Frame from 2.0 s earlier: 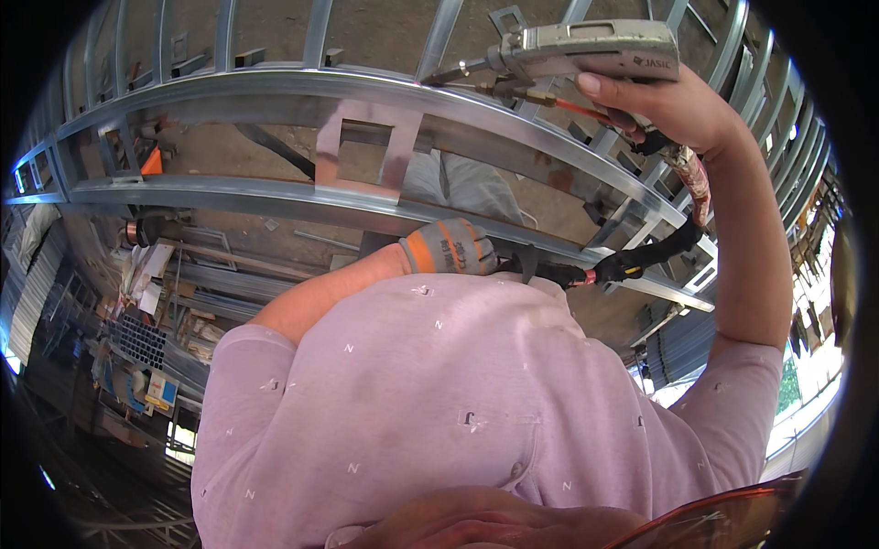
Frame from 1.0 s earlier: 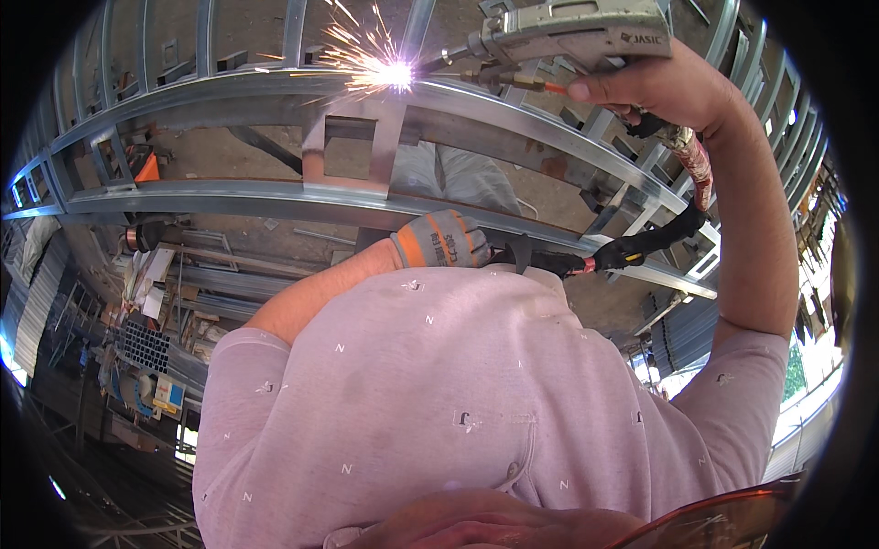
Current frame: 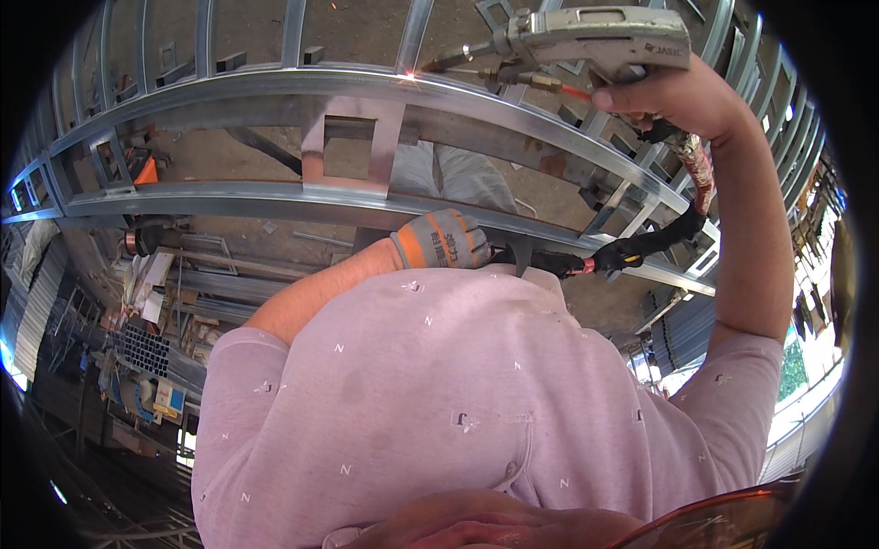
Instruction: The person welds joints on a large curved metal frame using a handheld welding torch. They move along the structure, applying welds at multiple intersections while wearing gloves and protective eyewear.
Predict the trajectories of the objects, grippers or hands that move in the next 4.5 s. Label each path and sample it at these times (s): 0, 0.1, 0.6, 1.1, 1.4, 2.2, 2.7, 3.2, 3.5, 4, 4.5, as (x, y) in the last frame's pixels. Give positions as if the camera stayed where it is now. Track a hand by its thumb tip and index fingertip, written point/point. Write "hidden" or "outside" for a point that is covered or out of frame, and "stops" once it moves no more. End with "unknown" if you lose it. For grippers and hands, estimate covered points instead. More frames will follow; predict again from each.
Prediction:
gray handheld welding torch: (597, 38) (602, 37) (579, 40) (579, 40) (576, 39) (587, 45) (666, 101) (637, 76) (640, 76) (646, 86) (652, 91)
black-sleeved welding cable with red bands: (586, 265) (585, 266) (585, 263) (586, 262) (586, 261) (586, 262) (605, 281) (619, 271) stops
left hand: (468, 256)/(479, 250) (470, 257)/(479, 251) (469, 257)/(477, 252) (469, 257)/(478, 253) (471, 256)/(481, 253) (469, 255)/(477, 253) (490, 251)/(493, 248) (502, 251)/(503, 248) stops
right hand: (597, 103)/(593, 80) (593, 96)/(593, 80) (565, 97)/(566, 74) (567, 100)/(561, 69) (568, 100)/(563, 70) (576, 101)/(577, 80) (650, 145)/(650, 135) (630, 132)/(625, 113) (638, 142)/(627, 114) (640, 157)/(620, 111) (644, 160)/(629, 126)

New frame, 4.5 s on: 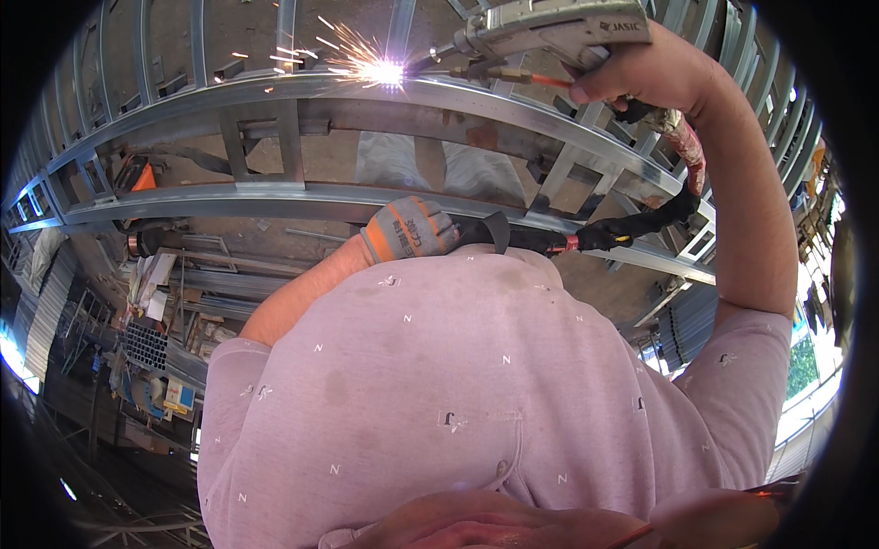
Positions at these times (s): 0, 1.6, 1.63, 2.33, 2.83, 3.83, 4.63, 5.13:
gray handheld welding torch: (563, 26) (639, 67) (636, 66) (630, 68) (632, 72) (636, 71) (770, 287) (721, 367)
black-sleeved welding cable with red bands: (571, 243) (593, 258) (593, 257) (593, 249) (592, 247) (589, 248) (421, 236) (360, 264)
left hand: (442, 240)/(448, 236) (458, 234)/(466, 229) (459, 234)/(466, 229) (457, 234)/(464, 232) (451, 231)/(456, 231) (445, 226)/(461, 224) (391, 228)/(393, 215) (330, 249)/(322, 233)
right hand: (564, 108)/(549, 75) (646, 138)/(640, 118) (645, 138)/(638, 118) (645, 143)/(633, 115) (645, 139)/(634, 113) (647, 142)/(638, 118) (741, 279)/(744, 262) (733, 373)/(727, 374)

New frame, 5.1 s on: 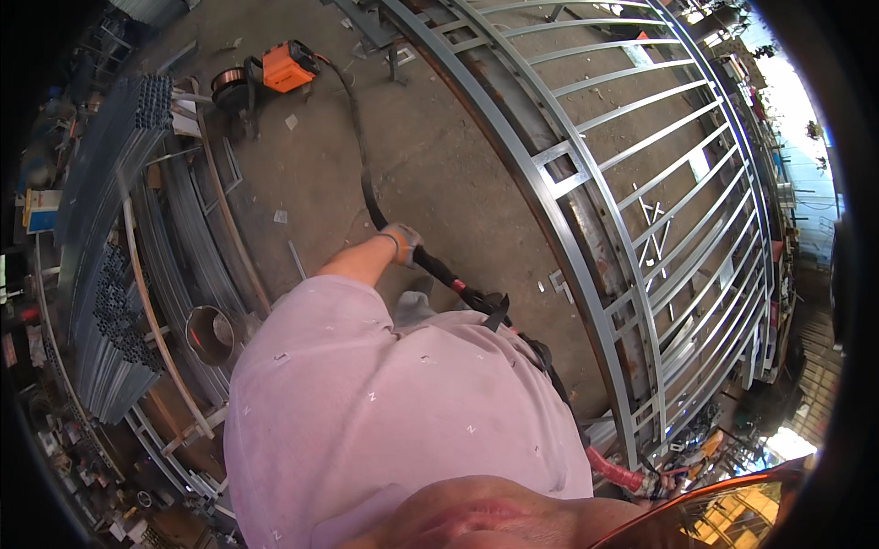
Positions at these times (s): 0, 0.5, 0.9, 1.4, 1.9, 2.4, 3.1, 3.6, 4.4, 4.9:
gray handheld welding torch: (673, 480) (638, 529) outside outside outside outside (707, 408) (697, 313) (682, 303) (683, 302)
black-sleeved welding cable with red bands: (457, 285) (500, 343) (529, 400) (588, 490) outside outside (626, 446) (652, 416) (659, 407) (661, 405)
left hand: (411, 264)/(415, 251) (466, 320)/(468, 304) (498, 366)/(497, 351) (606, 476)/(613, 466) (632, 542)/(642, 536) (645, 529)/(655, 520) (603, 412)/(613, 406) stops
right hand: (683, 481)/(679, 482) (642, 539)/(631, 535) outside outside outside outside (707, 413)/(695, 419) (694, 322)/(684, 323) (679, 314)/(670, 314) (681, 313)/(671, 312)

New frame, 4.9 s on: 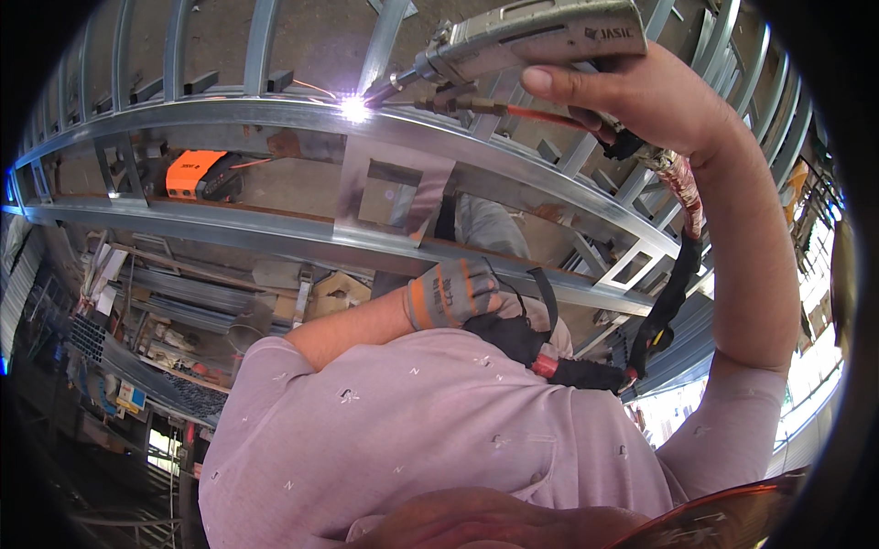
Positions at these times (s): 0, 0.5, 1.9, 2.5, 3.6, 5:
gray handheld welding torch: (543, 36) (521, 39) (553, 52) (550, 60) (560, 74) (644, 102)
right hand: (527, 95)/(531, 72) (521, 97)/(531, 75) (546, 119)/(555, 102) (506, 105)/(500, 86) (520, 145)/(454, 78) (634, 146)/(634, 133)

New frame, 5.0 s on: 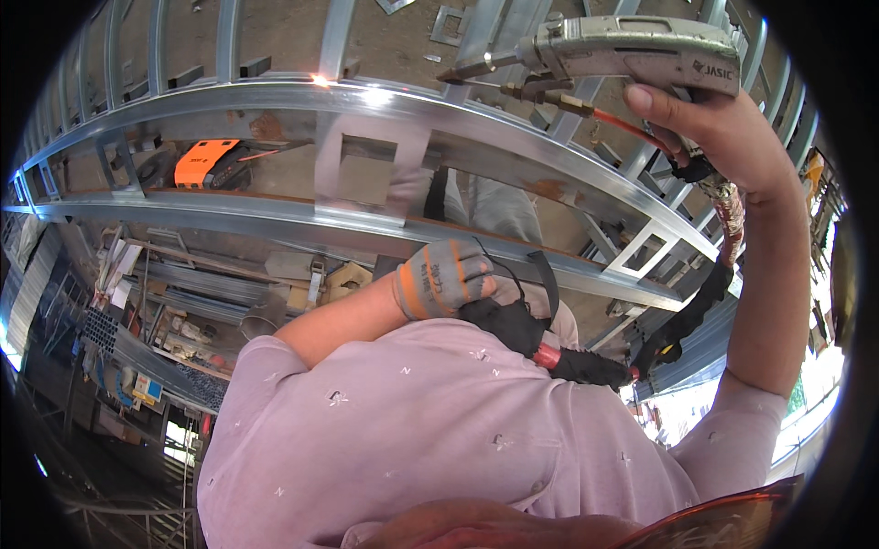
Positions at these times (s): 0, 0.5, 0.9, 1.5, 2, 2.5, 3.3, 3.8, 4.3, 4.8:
gray handheld welding torch: (635, 52) (621, 60) (611, 61) (616, 65) (621, 68) (652, 86) (699, 139) stops
black-sleeved welding cable with red bands: (547, 355) (562, 343) (565, 341) (566, 342) (565, 342) (572, 349) (605, 350) stops
left hand: (483, 297)/(492, 287) (480, 293)/(486, 283) (479, 291)/(484, 283) (479, 292)/(484, 283) (474, 292)/(487, 282) (486, 296)/(495, 284) (504, 306)/(525, 291) (503, 311)/(526, 293) (508, 306)/(525, 292) (505, 312)/(524, 293)
right hand: (626, 99)/(630, 91) (605, 108)/(610, 93) (607, 114)/(607, 92) (612, 115)/(603, 91) (614, 120)/(602, 94) (640, 135)/(629, 108) (660, 167)/(640, 123) (685, 185)/(670, 168) (690, 189)/(682, 178) (698, 194)/(693, 189)

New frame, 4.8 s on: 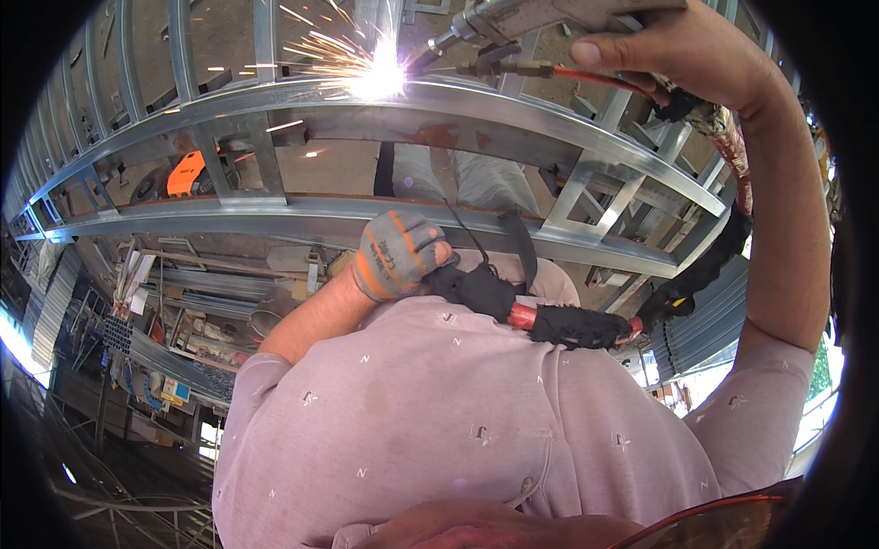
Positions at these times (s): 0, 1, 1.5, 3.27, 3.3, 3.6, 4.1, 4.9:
gray handheld welding torch: (571, 12) (578, 31) (639, 41) (672, 84) (672, 84) (678, 86) (687, 94) (720, 124)
black-sleeved welding cable with red bands: (522, 316) (557, 326) (562, 330) (586, 321) (586, 321) (585, 318) (586, 319) (626, 326)
left hand: (432, 278)/(443, 255) (461, 283)/(480, 258) (460, 286)/(485, 261) (466, 291)/(502, 266) (466, 291)/(501, 266) (475, 283)/(497, 264) (476, 288)/(497, 264) (535, 289)/(558, 273)
right hand: (602, 82)/(601, 81) (569, 113)/(535, 50) (618, 99)/(598, 61) (671, 153)/(664, 129) (672, 153)/(664, 128) (675, 156)/(663, 126) (674, 157)/(658, 125) (713, 184)/(712, 152)

